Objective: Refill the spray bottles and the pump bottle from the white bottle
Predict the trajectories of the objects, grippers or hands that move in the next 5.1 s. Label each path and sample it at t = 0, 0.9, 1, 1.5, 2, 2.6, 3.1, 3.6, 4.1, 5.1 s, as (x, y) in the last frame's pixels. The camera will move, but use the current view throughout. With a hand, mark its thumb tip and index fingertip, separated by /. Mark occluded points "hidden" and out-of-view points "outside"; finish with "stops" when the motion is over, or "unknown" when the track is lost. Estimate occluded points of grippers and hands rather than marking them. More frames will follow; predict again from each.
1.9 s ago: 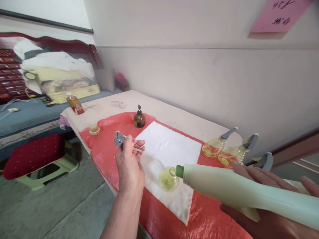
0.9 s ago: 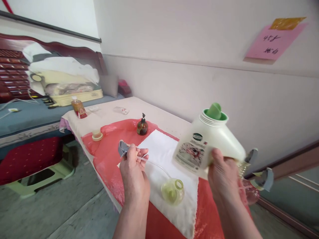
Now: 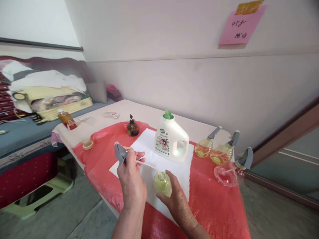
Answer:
yellow clear spray bottle: (162, 184) (185, 187) (187, 187) (191, 188) (195, 190) (204, 209) (194, 189) (202, 207) (198, 196) (214, 223)
grey trigger spray head with tube: (121, 153) (163, 154) (164, 154) (164, 155) (166, 157) (162, 156) (160, 156) (161, 154) (163, 154) (168, 156)
left hand: (132, 149)/(135, 152) (173, 158)/(177, 163) (175, 158)/(178, 163) (176, 160)/(179, 164) (179, 163)/(181, 166) (174, 160)/(175, 170) (170, 156)/(171, 163) (170, 157)/(170, 166) (174, 158)/(174, 162) (176, 163)/(178, 173)
right hand: (161, 192)/(166, 171) (177, 195)/(180, 167) (178, 195)/(180, 167) (182, 199)/(182, 169) (184, 199)/(183, 169) (193, 203)/(180, 176) (179, 194)/(184, 174) (190, 213)/(181, 179) (181, 203)/(187, 175) (203, 200)/(183, 188)

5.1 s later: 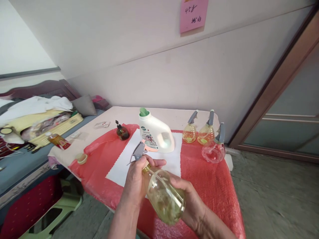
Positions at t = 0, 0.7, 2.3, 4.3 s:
yellow clear spray bottle: (165, 197) (153, 184) (159, 179) (142, 142)
grey trigger spray head with tube: (139, 151) (130, 153) (136, 157) (147, 130)
left hand: (146, 156)/(151, 164) (140, 154)/(143, 160) (148, 155)/(147, 152) (112, 148)/(121, 150)
right hand: (169, 181)/(158, 176) (154, 202)/(158, 168) (155, 201)/(160, 163) (117, 140)/(123, 132)

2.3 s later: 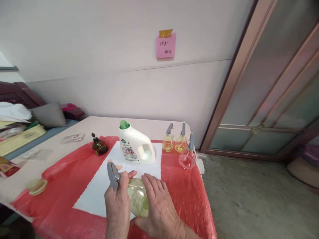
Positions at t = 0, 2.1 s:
yellow clear spray bottle: (138, 197) (121, 158)
grey trigger spray head with tube: (114, 175) (126, 145)
left hand: (127, 171)/(127, 168) (85, 167)/(97, 169)
right hand: (135, 223)/(140, 177) (92, 157)/(100, 146)

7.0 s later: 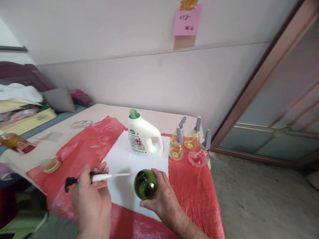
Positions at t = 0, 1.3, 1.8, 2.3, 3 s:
white detergent jug: (144, 136) hidden hidden (187, 177) (185, 179)
dark green pump bottle: (146, 185) (137, 189) stops
black pump head with white tube: (82, 180) (71, 181) (81, 176) (82, 175) (84, 175)
left hand: (89, 165)/(93, 172) (80, 165)/(87, 171) (91, 162)/(96, 166) stops

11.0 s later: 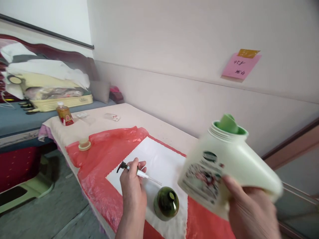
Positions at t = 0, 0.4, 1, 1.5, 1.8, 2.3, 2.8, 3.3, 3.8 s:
white detergent jug: (227, 173) (176, 151) stops
dark green pump bottle: (166, 203) (166, 203) (172, 201) (202, 206) (217, 229) (202, 205) (198, 205) (194, 200) (195, 201)
black pump head with white tube: (127, 167) (127, 166) (156, 171) (173, 179) (176, 179) (161, 176) (160, 175) (156, 176) (157, 175)
left hand: (136, 158)/(137, 161) (136, 157)/(136, 162) (169, 167)/(167, 174) (188, 179)/(187, 186) (190, 184)/(188, 192) (172, 170)/(172, 175) (172, 173)/(170, 180) (168, 172)/(167, 178) (170, 172)/(167, 178)
right hand: (213, 166)/(213, 163) (178, 154)/(178, 154) (165, 215)/(171, 187) (184, 217)/(186, 188) (205, 211)/(188, 194) (203, 219)/(196, 193) (205, 200)/(183, 188) (204, 203)/(186, 185) (202, 209)/(183, 187)

